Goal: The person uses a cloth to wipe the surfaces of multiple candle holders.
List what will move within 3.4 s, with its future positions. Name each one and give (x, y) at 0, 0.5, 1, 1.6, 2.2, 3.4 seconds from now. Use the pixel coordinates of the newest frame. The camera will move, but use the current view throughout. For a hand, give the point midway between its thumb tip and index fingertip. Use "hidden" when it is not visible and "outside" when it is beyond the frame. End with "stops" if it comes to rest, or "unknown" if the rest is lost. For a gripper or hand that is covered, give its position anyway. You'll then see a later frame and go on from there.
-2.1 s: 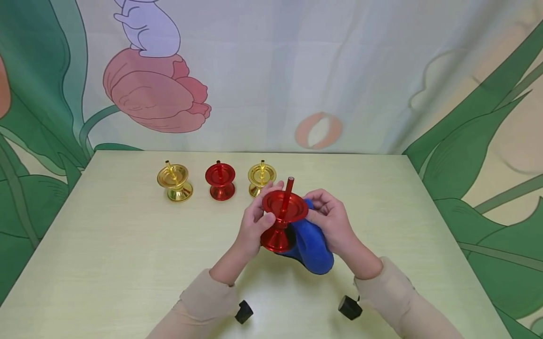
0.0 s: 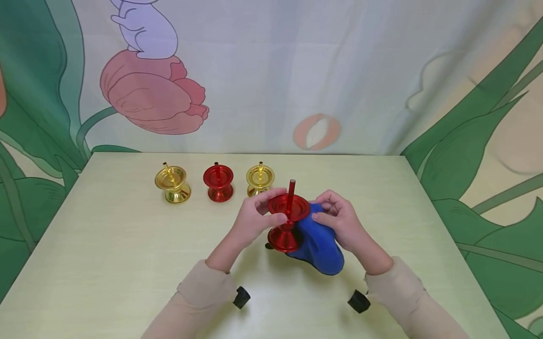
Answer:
red metal candle holder: (288, 219) (290, 208) (284, 207) (287, 208) (304, 191) (305, 183)
blue cloth: (320, 243) (360, 225) (451, 216) (391, 217) (363, 206) (363, 208)
left hand: (287, 197) (285, 189) (280, 191) (285, 192) (302, 180) (304, 175)
right hand: (311, 206) (364, 195) (446, 186) (383, 186) (354, 179) (346, 184)

